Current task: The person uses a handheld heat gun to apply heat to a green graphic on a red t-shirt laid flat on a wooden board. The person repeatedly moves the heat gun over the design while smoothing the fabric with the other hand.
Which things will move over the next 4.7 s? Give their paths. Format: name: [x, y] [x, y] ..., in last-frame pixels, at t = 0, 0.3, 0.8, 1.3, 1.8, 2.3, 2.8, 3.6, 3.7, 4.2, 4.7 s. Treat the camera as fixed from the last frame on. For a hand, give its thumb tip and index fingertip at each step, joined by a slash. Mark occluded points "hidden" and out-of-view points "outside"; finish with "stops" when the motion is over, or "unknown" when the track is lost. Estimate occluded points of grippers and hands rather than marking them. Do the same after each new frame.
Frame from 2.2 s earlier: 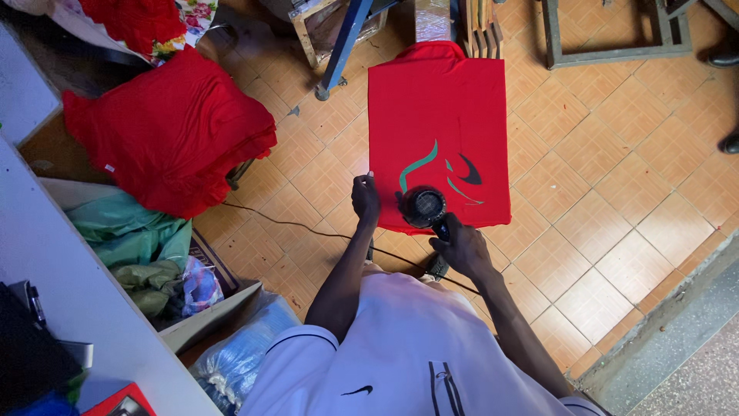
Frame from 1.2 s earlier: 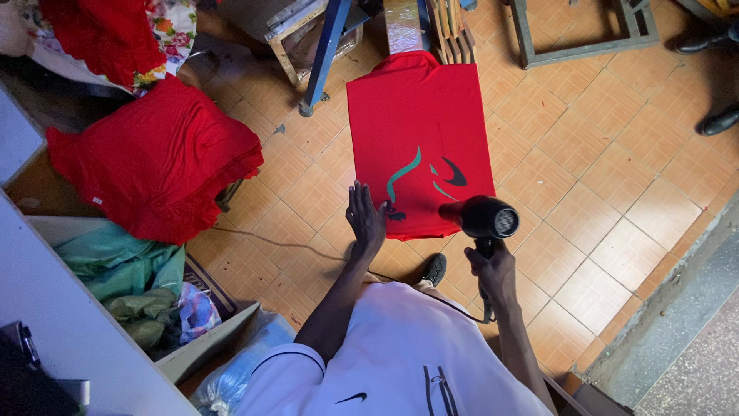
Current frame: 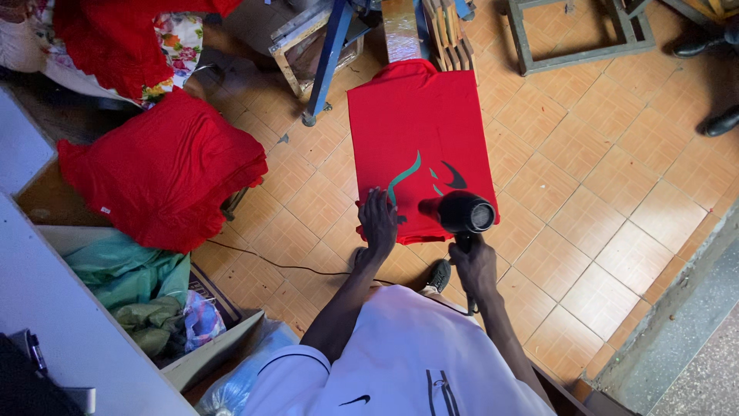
black hair dryer (heat gun): [464, 215] [481, 206] [447, 212] [449, 221] [492, 218] [432, 202] [422, 194] [438, 160] [456, 160] [445, 210] [384, 195]
red printed t-shirt on board: [421, 154] [420, 152] [378, 157] [216, 104] [154, 9] hidden hidden hidden hidden hidden hidden
red printed t-shirt on board: hidden hidden hidden [619, 52] [465, 140] [423, 154] [413, 152] stops
left hand: [396, 205]/[386, 189] [388, 203]/[375, 189] [387, 202]/[374, 188] [400, 199]/[389, 185] [424, 193]/[412, 176] [385, 202]/[365, 187] [366, 200]/[348, 188] [347, 206]/[360, 215] [346, 205]/[359, 215] [350, 204]/[359, 208] [356, 208]/[366, 209]
right hand: [452, 247]/[459, 248] [462, 238]/[466, 239] [436, 243]/[446, 249] [437, 252]/[449, 258] [471, 247]/[481, 248] [419, 231]/[431, 238] [414, 227]/[426, 230] [419, 189]/[434, 187] [437, 189]/[450, 188] [431, 241]/[440, 239] [380, 225]/[395, 219]

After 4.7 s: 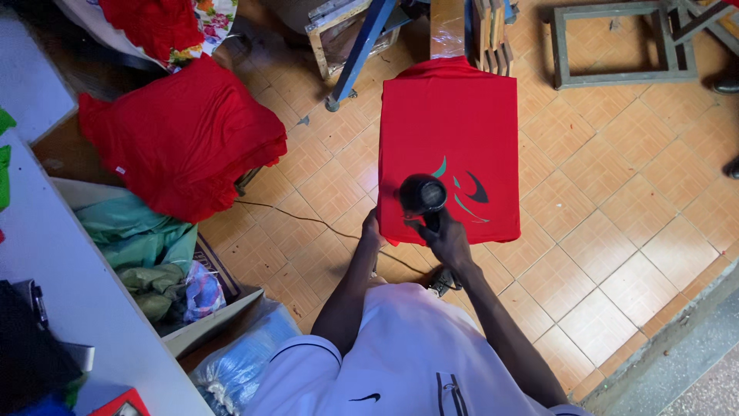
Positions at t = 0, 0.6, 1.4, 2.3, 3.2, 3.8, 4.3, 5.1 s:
black hair dryer (heat gun): [423, 198] [529, 215] [440, 232] [519, 230] [519, 234] [546, 248] [520, 234] [513, 236]
red printed t-shirt on board: [448, 157] [449, 154] [449, 157] [448, 155] [448, 155] [424, 156] [285, 102] hidden
red printed t-shirt on board: hidden hidden hidden hidden hidden hidden [706, 83] [458, 160]
left hand: [381, 204]/[390, 206] [382, 199]/[392, 202] [366, 202]/[373, 211] [435, 228]/[415, 199] [427, 213]/[406, 186] [465, 255]/[472, 225] [446, 225]/[434, 200] [453, 221]/[440, 193]
right hand: [414, 227]/[429, 223] [500, 239]/[511, 241] [440, 262]/[449, 257] [490, 254]/[498, 251] [488, 257]/[497, 253] [510, 265]/[518, 262] [490, 259]/[497, 255] [487, 266]/[495, 263]

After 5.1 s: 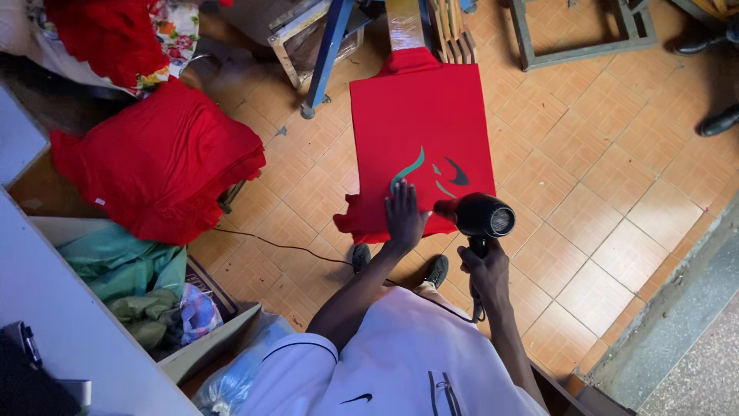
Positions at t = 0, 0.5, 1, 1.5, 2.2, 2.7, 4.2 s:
black hair dryer (heat gun): [482, 217] [419, 197] [415, 184] [422, 194] [395, 213] [413, 201] [497, 215]
red printed t-shirt on board: [420, 150] [400, 151] stops
left hand: [429, 212]/[412, 185] [375, 198]/[349, 181] [380, 206]/[360, 190] [337, 195]/[329, 193] [336, 204]/[348, 212] [350, 198]/[341, 198] [463, 243]/[464, 211]
right hand: [460, 249]/[468, 246] [410, 230]/[422, 230] [406, 214]/[417, 221] [413, 226]/[423, 230] [399, 240]/[412, 236] [407, 227]/[423, 228] [469, 241]/[480, 242]

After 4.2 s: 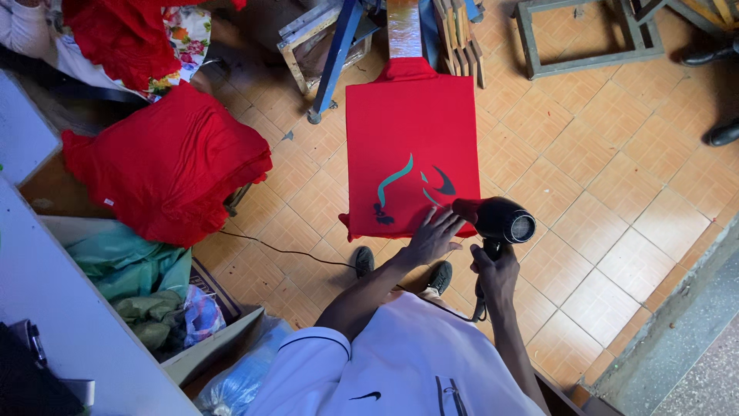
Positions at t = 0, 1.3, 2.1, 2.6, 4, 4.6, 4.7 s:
black hair dryer (heat gun): [501, 222] [521, 241] [477, 209] [532, 235] [425, 218] [412, 215] [415, 217]
red printed t-shirt on board: [412, 155] [412, 155] [412, 155] [398, 152] [385, 159] stops
left hand: [466, 249]/[468, 217] [459, 246]/[462, 216] [385, 166]/[354, 154] [482, 215]/[479, 186] [328, 229]/[324, 231] [370, 242]/[359, 212] [367, 241]/[355, 214]
right hand: [473, 247]/[483, 248] [482, 254]/[488, 253] [456, 239]/[456, 239] [495, 250]/[501, 253] [411, 248]/[413, 249] [401, 245]/[406, 252] [404, 248]/[410, 253]

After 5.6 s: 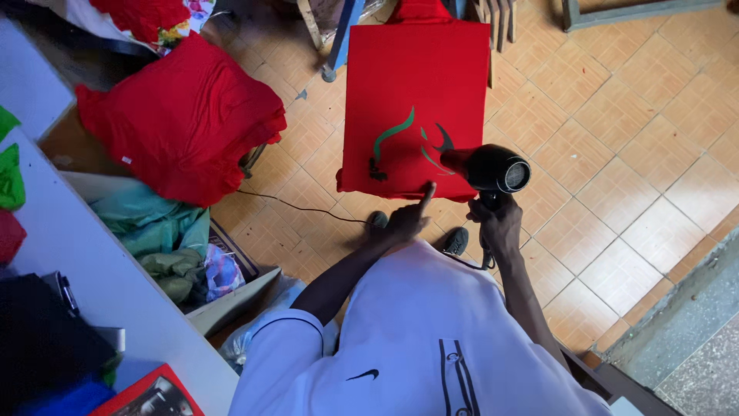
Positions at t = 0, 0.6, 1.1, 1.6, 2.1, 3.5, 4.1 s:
black hair dryer (heat gun): [494, 170] [530, 177] [524, 166] [544, 178] [560, 182] [571, 202] [524, 177]
red printed t-shirt on board: [415, 109] [428, 101] [423, 106] [424, 102] [379, 107] hidden hidden
left hand: [431, 219]/[433, 192] [432, 176]/[431, 166] [459, 189]/[459, 150] [436, 132]/[412, 106] [446, 178]/[442, 150] [469, 139]/[449, 109] [398, 160]/[376, 143]
right hand: [471, 200]/[478, 207] [507, 209]/[511, 210] [497, 198]/[501, 202] [509, 203]/[515, 208] [523, 207]/[526, 212] [530, 224]/[528, 228] [490, 196]/[497, 201]

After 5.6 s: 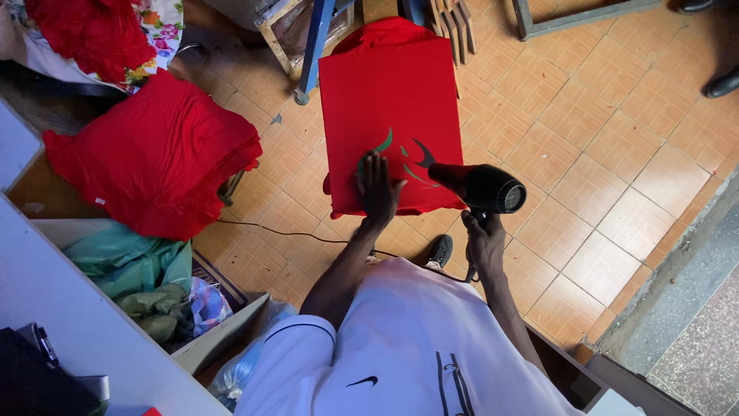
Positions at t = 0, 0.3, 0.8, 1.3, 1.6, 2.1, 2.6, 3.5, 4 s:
black hair dryer (heat gun): [490, 191] [455, 193] [411, 176] [459, 174] [424, 180] [450, 182] [485, 193] [474, 189] [421, 172]
left hand: [406, 181]/[384, 158] [349, 168]/[316, 158] [311, 181]/[321, 186] [323, 180]/[322, 193] [322, 181]/[320, 196] [315, 179]/[328, 187] [326, 162]/[329, 173] [406, 187]/[388, 162] [350, 176]/[324, 164]
right hand: [464, 209]/[473, 214] [433, 214]/[440, 225] [398, 202]/[410, 212] [436, 200]/[448, 208] [405, 203]/[417, 217] [429, 201]/[435, 211] [456, 220]/[463, 210] [452, 221]/[465, 225] [430, 202]/[441, 192]

